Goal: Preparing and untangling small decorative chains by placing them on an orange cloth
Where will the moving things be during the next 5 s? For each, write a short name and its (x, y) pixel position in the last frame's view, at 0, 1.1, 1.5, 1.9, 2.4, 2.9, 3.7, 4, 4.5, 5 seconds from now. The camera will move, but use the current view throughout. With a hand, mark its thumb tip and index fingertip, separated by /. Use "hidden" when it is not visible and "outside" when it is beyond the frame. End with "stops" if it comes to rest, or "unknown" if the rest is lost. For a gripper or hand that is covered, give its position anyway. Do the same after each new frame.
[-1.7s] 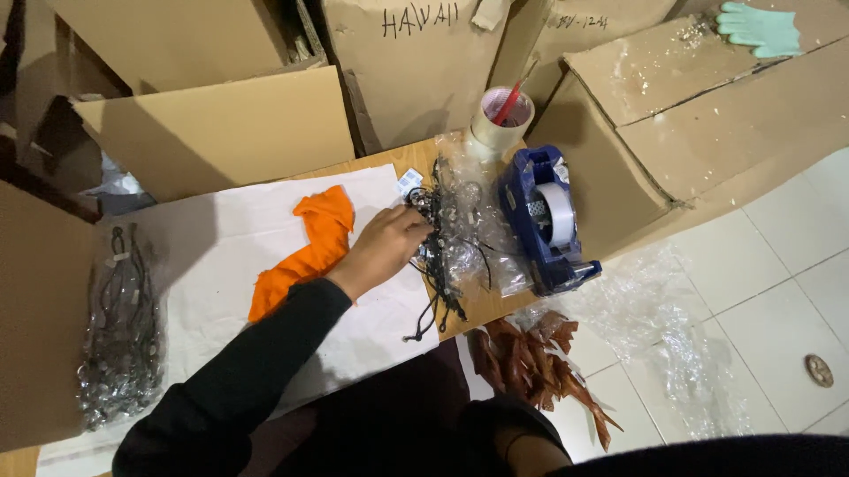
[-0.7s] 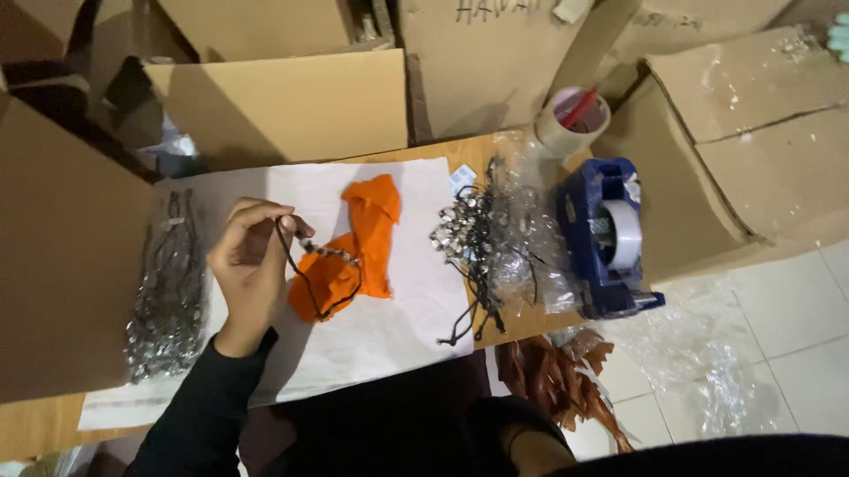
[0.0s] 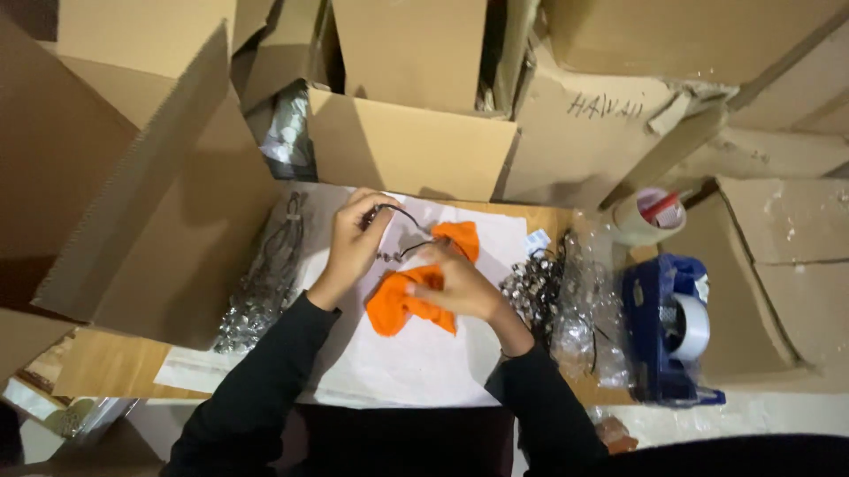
left hand: (392, 208)/(401, 206) (424, 246)/(427, 236) (416, 242)/(422, 239) (420, 249)/(422, 242) (419, 250)/(424, 240) (414, 243)/(419, 235) (412, 241)/(424, 236) (414, 246)/(423, 244) stops
right hand: (418, 290)/(419, 262) (438, 251)/(443, 237) (452, 241)/(452, 227) (451, 235)/(442, 234) (439, 244)/(431, 242) (427, 241)/(425, 237) (432, 242)/(428, 241) (434, 238)/(429, 235) (435, 239)/(431, 239) (433, 246)/(432, 239)

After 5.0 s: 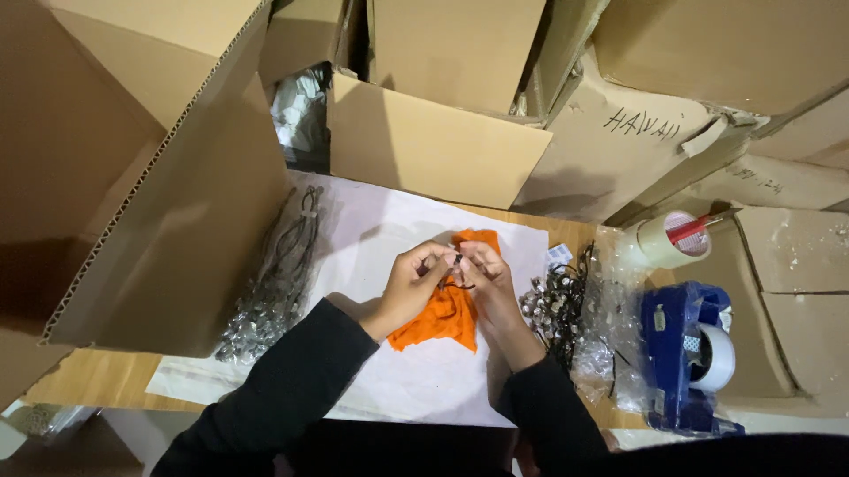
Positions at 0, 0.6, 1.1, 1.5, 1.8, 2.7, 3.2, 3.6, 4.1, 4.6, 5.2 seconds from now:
left hand: (453, 260)/(461, 257) (454, 260)/(461, 254) (455, 266)/(459, 261) (460, 268)/(462, 260) (463, 270)/(464, 262) (461, 268)/(469, 255) (455, 256)/(457, 247) (408, 230)/(419, 226) (413, 234)/(423, 237) (452, 267)/(457, 274) (449, 254)/(447, 276)
right hand: (463, 261)/(461, 253) (461, 264)/(464, 246) (463, 264)/(460, 252) (464, 262)/(461, 251) (467, 263)/(462, 252) (468, 263)/(470, 250) (467, 255)/(467, 244) (462, 272)/(463, 250) (538, 264)/(537, 252) (464, 267)/(461, 260) (450, 276)/(457, 267)

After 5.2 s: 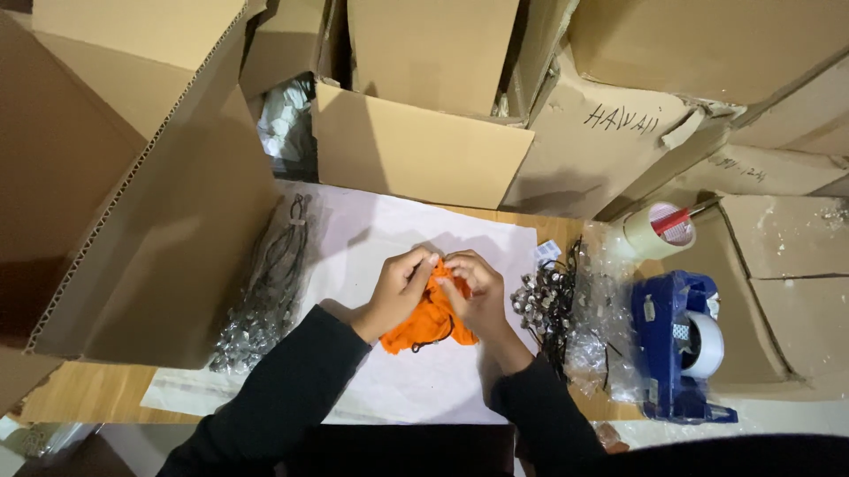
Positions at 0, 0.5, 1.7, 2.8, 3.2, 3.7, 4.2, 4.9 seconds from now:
left hand: (436, 253)/(434, 275) (435, 254)/(443, 263) (446, 268)/(448, 275) (436, 254)/(442, 259) (438, 259)/(445, 262) (439, 261)/(444, 268) (438, 260)/(442, 271) (447, 270)/(450, 274)
right hand: (438, 276)/(444, 266) (481, 251)/(480, 247) (461, 251)/(469, 246) (472, 243)/(465, 253) (457, 255)/(464, 255) (449, 264)/(443, 259) (448, 267)/(447, 256) (457, 263)/(451, 260)

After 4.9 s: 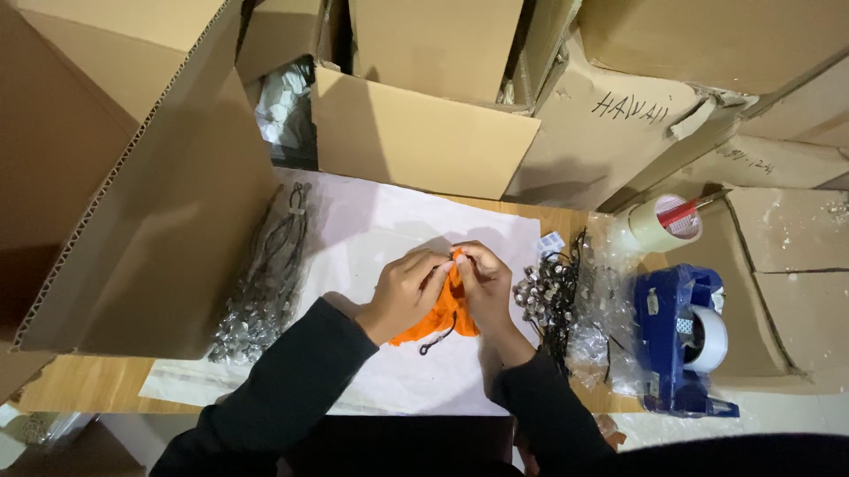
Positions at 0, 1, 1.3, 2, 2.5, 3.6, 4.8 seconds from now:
left hand: (449, 263)/(452, 267) (444, 253)/(452, 249) (440, 250)/(448, 246) (446, 254)/(450, 250) (448, 258)/(451, 255) stops
right hand: (459, 256)/(453, 253) (458, 254)/(468, 244) (469, 244)/(466, 240) (457, 255)/(462, 243) (462, 254)/(463, 254) (460, 251)/(466, 248) (459, 250)/(469, 255)

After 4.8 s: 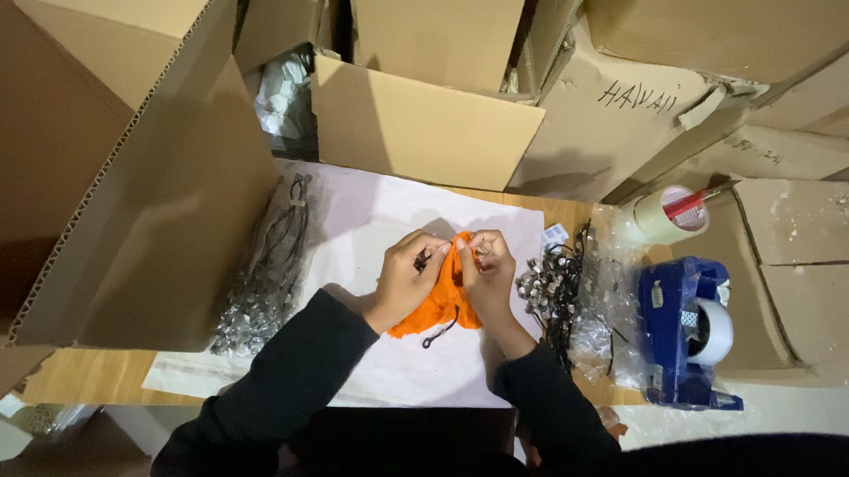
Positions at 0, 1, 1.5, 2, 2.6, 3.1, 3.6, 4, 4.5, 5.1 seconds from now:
right hand: (461, 243)/(471, 248) (457, 244)/(470, 244) (465, 239)/(483, 253) (458, 242)/(471, 247) (456, 242)/(476, 224) (462, 245)/(487, 234) (460, 244)/(498, 233) (460, 245)/(495, 235) (460, 246)/(497, 235) (462, 248)/(485, 244)

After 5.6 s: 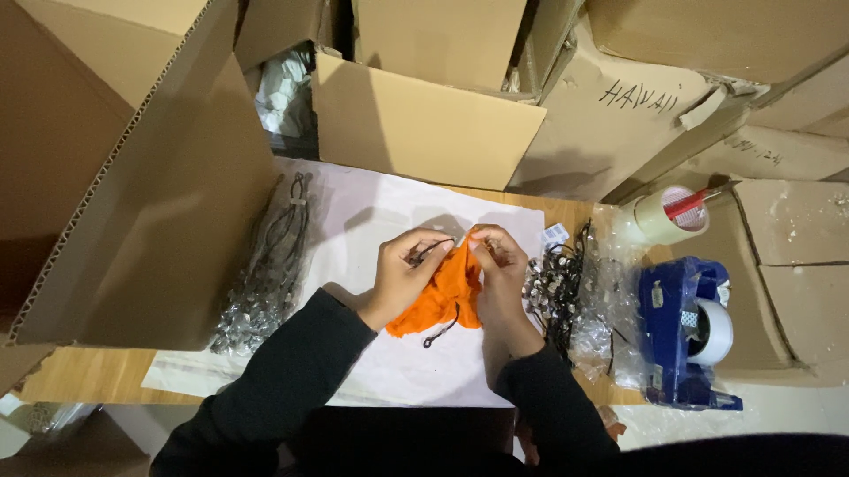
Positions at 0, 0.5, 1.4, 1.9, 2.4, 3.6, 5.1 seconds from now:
black cord chain with silver beads: (418, 257) (418, 258) (425, 265) (420, 260) (416, 253) (421, 255) (431, 285)
left hand: (451, 245)/(453, 240) (452, 247)/(452, 240) (447, 251)/(452, 253) (446, 253)/(448, 250) (447, 242)/(450, 237) (450, 244)/(455, 245) (456, 274)/(464, 258)
right hand: (469, 241)/(475, 241) (457, 250)/(470, 239) (457, 245)/(460, 243) (459, 243)/(467, 245) (451, 247)/(461, 246) (465, 237)/(468, 234) (462, 251)/(454, 275)

